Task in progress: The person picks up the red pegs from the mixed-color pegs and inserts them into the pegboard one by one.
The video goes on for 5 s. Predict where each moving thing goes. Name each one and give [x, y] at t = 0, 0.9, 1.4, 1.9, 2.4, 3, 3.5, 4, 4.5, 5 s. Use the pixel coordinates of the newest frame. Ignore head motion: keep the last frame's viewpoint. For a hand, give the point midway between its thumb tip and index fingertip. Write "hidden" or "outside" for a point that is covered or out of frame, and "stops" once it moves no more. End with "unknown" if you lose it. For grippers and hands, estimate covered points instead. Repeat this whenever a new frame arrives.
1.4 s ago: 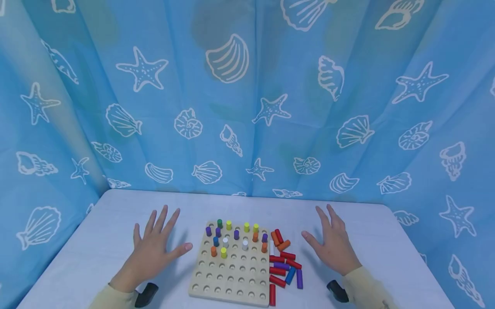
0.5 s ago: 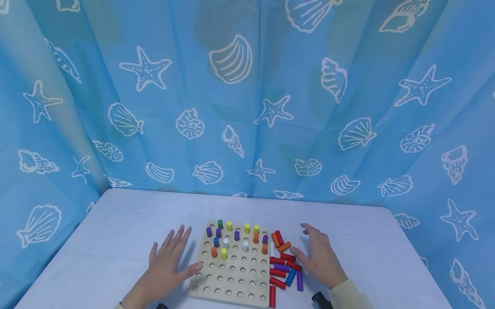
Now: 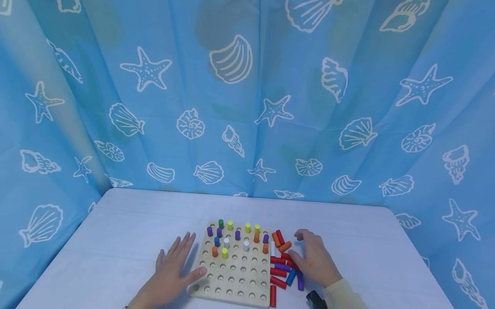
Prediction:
red peg: [286, 257] [287, 256] [287, 256] [288, 253] [289, 249] [289, 241] [283, 238] [274, 242] [262, 246] [251, 247]
right hand: [293, 241] [287, 250] [287, 252] [286, 249] [286, 246] [288, 237] [283, 233] [275, 237] [264, 241] [253, 243]

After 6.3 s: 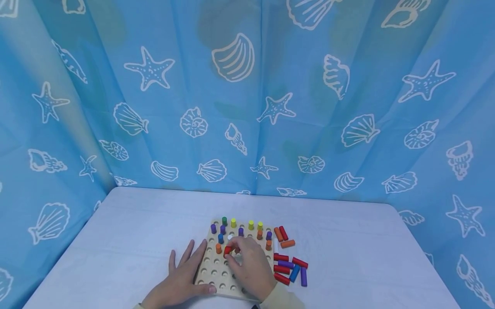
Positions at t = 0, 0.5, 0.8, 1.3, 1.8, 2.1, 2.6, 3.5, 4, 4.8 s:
red peg: [227, 251] [220, 252] [216, 254] [210, 255] [208, 255] stops
right hand: [230, 246] [224, 248] [220, 248] [215, 250] [214, 250] [213, 251] [213, 252] [216, 246] [229, 236] [254, 219]

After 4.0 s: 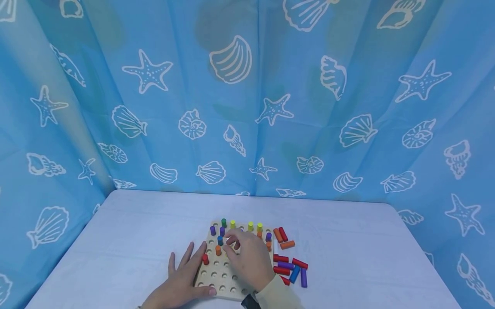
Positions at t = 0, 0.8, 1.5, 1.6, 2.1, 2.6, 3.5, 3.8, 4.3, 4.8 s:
red peg: [283, 233] hidden hidden hidden hidden hidden [282, 231] [283, 230] [284, 226] [281, 220]
right hand: [229, 238] [253, 220] [272, 211] [274, 210] [281, 213] [284, 219] [284, 227] [285, 227] [286, 222] [283, 218]

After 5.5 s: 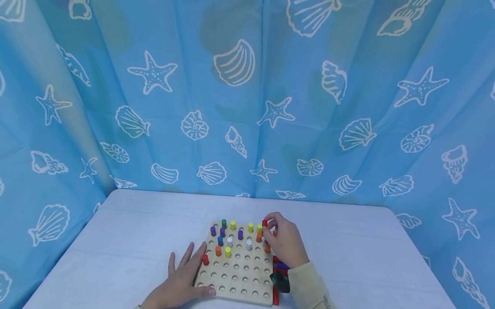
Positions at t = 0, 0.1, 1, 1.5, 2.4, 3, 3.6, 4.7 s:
red peg: [265, 224] [262, 225] [246, 232] [237, 238] [225, 250] [220, 255] [218, 260] [217, 261]
right hand: [267, 221] [265, 222] [249, 229] [240, 235] [228, 247] [225, 251] [222, 255] [221, 257]

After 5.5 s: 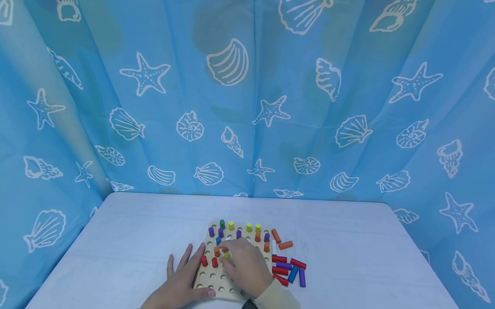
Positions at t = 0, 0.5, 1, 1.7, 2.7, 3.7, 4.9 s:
right hand: [223, 249] [229, 241] [251, 238] [274, 243] [294, 244] [294, 253] [294, 254]

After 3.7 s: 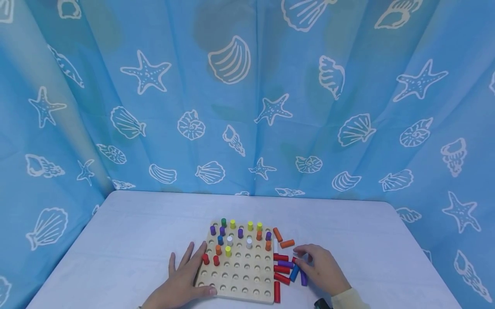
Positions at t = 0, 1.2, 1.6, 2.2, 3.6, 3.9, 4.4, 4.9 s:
red peg: [297, 261] [297, 257] [298, 254] [299, 251] [285, 250] [279, 249] [271, 252] [265, 253]
right hand: [296, 252] [295, 253] [297, 251] [298, 249] [286, 247] [280, 248] [272, 249] [266, 249]

